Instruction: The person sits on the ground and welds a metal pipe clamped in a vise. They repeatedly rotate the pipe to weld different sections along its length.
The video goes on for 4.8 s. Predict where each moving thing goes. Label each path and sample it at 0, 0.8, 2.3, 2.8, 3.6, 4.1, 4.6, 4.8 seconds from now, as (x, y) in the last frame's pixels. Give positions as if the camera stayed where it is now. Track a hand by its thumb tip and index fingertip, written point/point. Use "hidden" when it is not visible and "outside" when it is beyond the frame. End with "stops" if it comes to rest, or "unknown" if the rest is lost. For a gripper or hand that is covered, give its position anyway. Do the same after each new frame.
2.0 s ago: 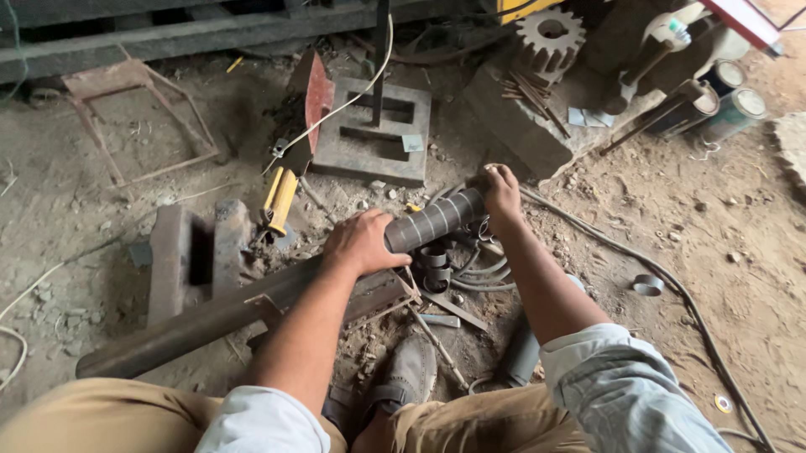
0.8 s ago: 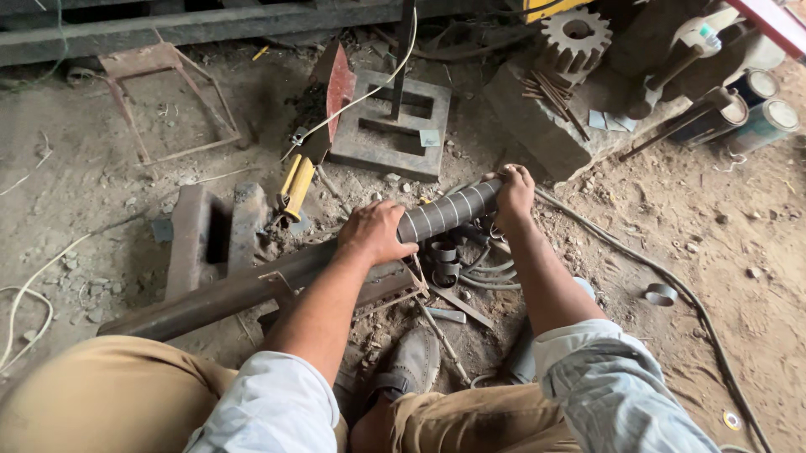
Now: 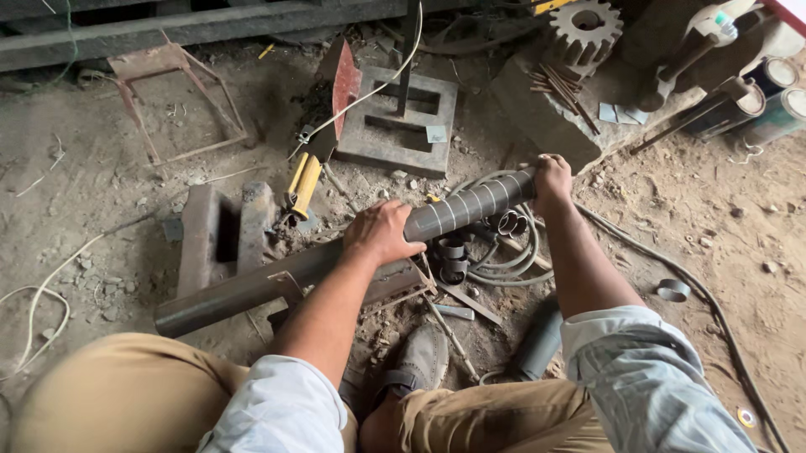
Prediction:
left hand: (420, 251)/(402, 221) (426, 247)/(412, 205) (441, 243)/(425, 196) (438, 238)/(422, 200) (441, 236)/(419, 199) stops
right hand: (544, 157)/(540, 154) (556, 202)/(548, 197) (544, 201)/(535, 194) stops

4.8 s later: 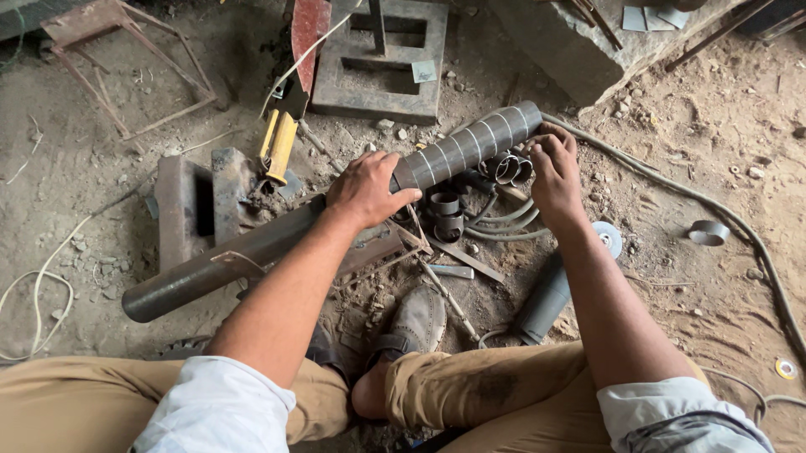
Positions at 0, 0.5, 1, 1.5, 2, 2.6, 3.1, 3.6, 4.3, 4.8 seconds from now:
long dark metal pipe with white ring marks: (331, 211) (331, 210) (331, 210) (330, 210) (322, 214) (339, 205) (339, 205) (352, 201) stops
small piece of white chalk: hidden hidden (540, 134) (544, 124) (541, 147) (534, 178) hidden hidden hidden hidden
left hand: (418, 196)/(395, 161) (419, 194)/(397, 165) (417, 195)/(396, 159) (415, 195)/(395, 151) (413, 195)/(395, 157) (356, 185)/(345, 110) (203, 237)/(204, 205) (242, 269)/(255, 219) (258, 270)/(259, 223) (258, 258)/(262, 227)
right hand: (538, 146)/(530, 139) (539, 146)/(531, 138) (545, 140)/(538, 136) (557, 133)/(552, 131) (564, 134)/(551, 141) (536, 183)/(537, 173) (519, 121)/(516, 111) (413, 139)/(412, 134) (412, 146)/(416, 143) (419, 146)/(423, 143)

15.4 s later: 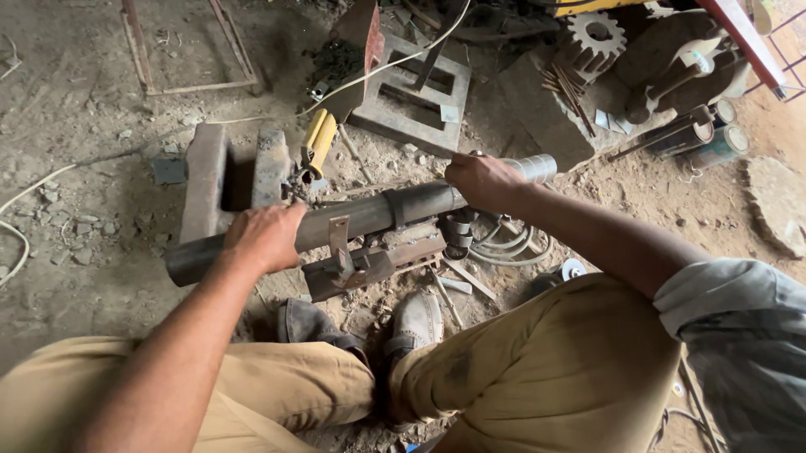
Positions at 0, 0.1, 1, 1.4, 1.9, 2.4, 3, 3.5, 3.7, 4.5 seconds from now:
long dark metal pipe with white ring marks: (363, 216) (364, 217) (356, 216) (360, 219) (358, 217) (375, 209) (345, 207) (321, 210) (318, 212) (331, 205)
small piece of white chalk: hidden hidden hidden hidden hidden (506, 240) (521, 219) (531, 199) hidden hidden
left hand: (283, 246)/(294, 220) (286, 247)/(300, 214) (288, 254)/(289, 224) (284, 249)/(294, 218) (287, 263)/(294, 215) (260, 207)/(255, 153) (448, 220)/(445, 153) (439, 210)/(424, 170) (438, 214)/(423, 176) (442, 212)/(427, 179)
right hand: (462, 181)/(456, 181) (461, 181)/(454, 180) (457, 183)/(446, 179) (457, 184)/(446, 180) (493, 188)/(479, 180) (512, 239)/(511, 237) (527, 223)/(527, 220) (536, 203)/(528, 201) (545, 181)/(536, 179) (529, 148)/(523, 148)

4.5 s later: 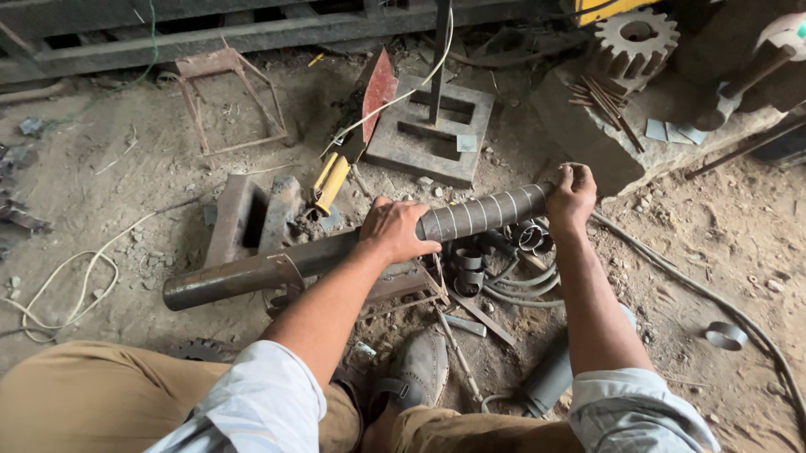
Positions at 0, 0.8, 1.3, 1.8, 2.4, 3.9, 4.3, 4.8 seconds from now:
left hand: (438, 250)/(425, 217) (435, 250)/(423, 207) (432, 252)/(420, 219) (429, 249)/(424, 216) (418, 240)/(417, 211) (423, 254)/(414, 215) (420, 251)/(410, 219) (429, 244)/(417, 211)
right hand: (567, 167)/(562, 168) (565, 165)/(561, 166) (573, 163)/(567, 164) (574, 165)/(569, 166) (579, 164)/(572, 165) (583, 163)/(578, 163) (599, 173)/(593, 177) (580, 216)/(573, 214)

